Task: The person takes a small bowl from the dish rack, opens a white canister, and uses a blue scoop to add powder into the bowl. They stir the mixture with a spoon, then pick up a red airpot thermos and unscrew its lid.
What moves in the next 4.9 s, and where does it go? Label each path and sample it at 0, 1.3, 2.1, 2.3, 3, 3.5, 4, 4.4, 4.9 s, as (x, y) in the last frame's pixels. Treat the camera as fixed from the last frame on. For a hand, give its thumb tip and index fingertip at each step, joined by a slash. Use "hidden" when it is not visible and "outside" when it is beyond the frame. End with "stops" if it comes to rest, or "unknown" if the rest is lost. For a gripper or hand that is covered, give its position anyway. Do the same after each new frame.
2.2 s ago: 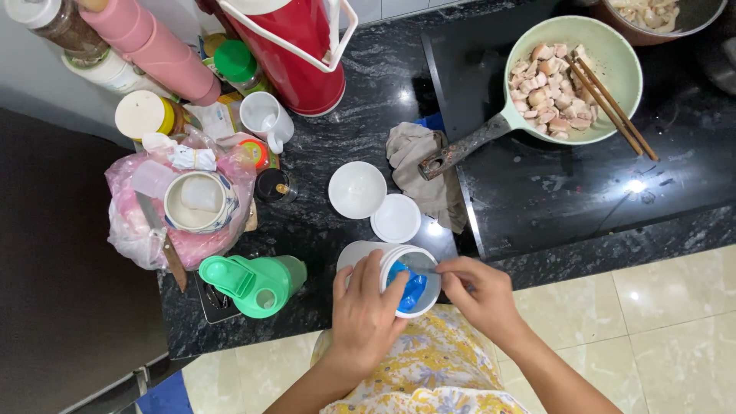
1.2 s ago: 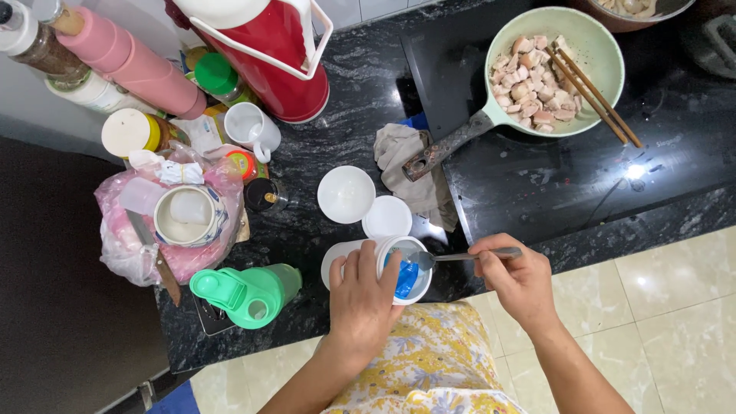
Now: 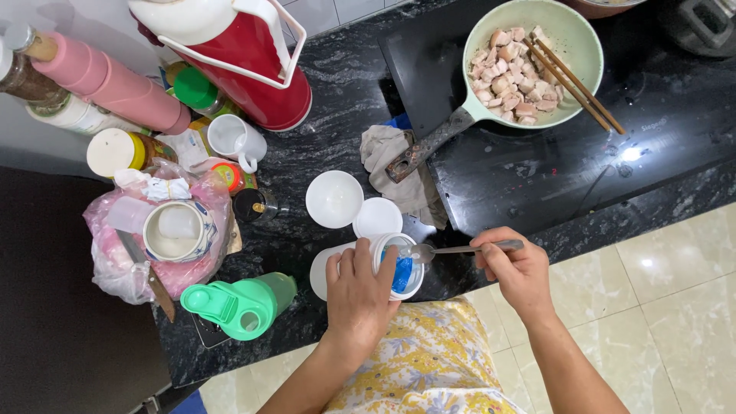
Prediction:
white canister: (379, 267) (376, 265) (369, 283) (378, 287) stops
metal spoon: (460, 250) (460, 237) (366, 187) (353, 189) (161, 276) (160, 261) stops
white canister lid: (377, 220) (377, 220) (377, 220) (377, 220) (377, 220) (377, 220) (390, 231) (386, 227) (431, 251)
blue plastic scoop: (400, 274) (393, 269) (356, 302) (356, 302) (356, 302) (356, 302) (384, 292) (380, 292) (375, 293)
left hand: (393, 300)/(392, 245) (391, 298)/(384, 246) (379, 333)/(342, 286) (359, 341)/(336, 306) (150, 276)/(161, 283) (163, 279)/(159, 282) (383, 318)/(380, 309) (390, 292)/(392, 292) (369, 331)/(333, 279)
right hand: (485, 246)/(476, 245) (489, 231)/(480, 230) (391, 199)/(384, 189) (382, 202)/(373, 193) (314, 315)/(284, 279) (447, 239)/(444, 221) (407, 253)/(394, 212) (398, 251)/(392, 213) (439, 281)/(443, 229)

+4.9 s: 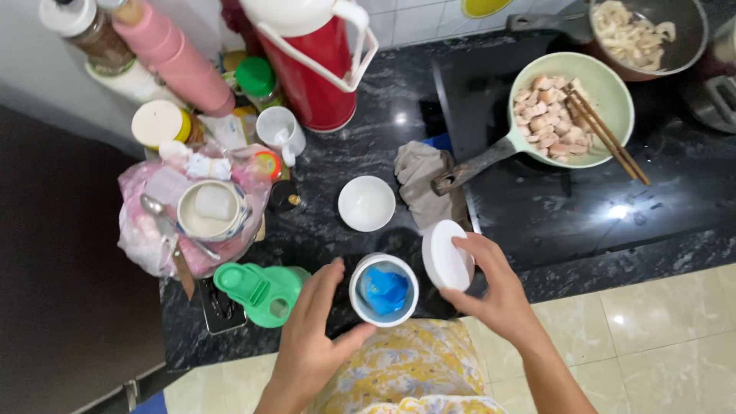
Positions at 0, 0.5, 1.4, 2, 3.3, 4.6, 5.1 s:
white canister: (383, 290) (387, 293) (387, 286) (381, 289) (217, 88) (241, 102) (241, 102)
white canister lid: (446, 256) (379, 295) (371, 296) (358, 301) (170, 55) (181, 35) (181, 35)
left hand: (372, 326)/(346, 270) (396, 325)/(358, 257) (403, 316)/(356, 257) (400, 304)/(361, 259) (293, 318)/(293, 298) outside outside
right hand: (442, 291)/(453, 242) (389, 337)/(367, 276) (416, 343)/(387, 271) (371, 327)/(343, 280) (194, 97)/(161, 54) (449, 47)/(427, 58) (385, 55)/(396, 26)

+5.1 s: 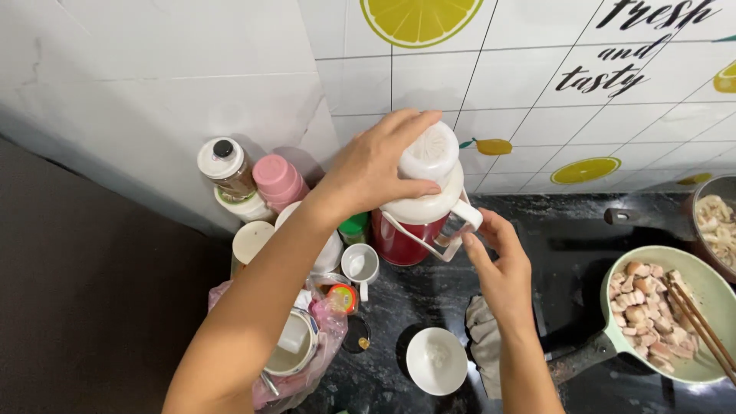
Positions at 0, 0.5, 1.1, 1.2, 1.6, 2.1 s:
red thermos: (414, 213) (418, 208) (421, 205) (421, 204) (429, 191) outside
white thermos cap: (428, 152) (311, 200) (290, 211) stops
silver thermos stopper: hidden (429, 144) (429, 144) (429, 144) (441, 105) hidden
left hand: (432, 184)/(429, 107) (328, 221)/(305, 163) (414, 186)/(389, 124) (420, 173)/(393, 111) (461, 130)/(440, 84) (731, 390)/(624, 300)
right hand: (470, 237)/(484, 212) (466, 218)/(461, 221) (446, 224)/(444, 226) (441, 227)/(440, 230) (460, 221)/(459, 221) outside

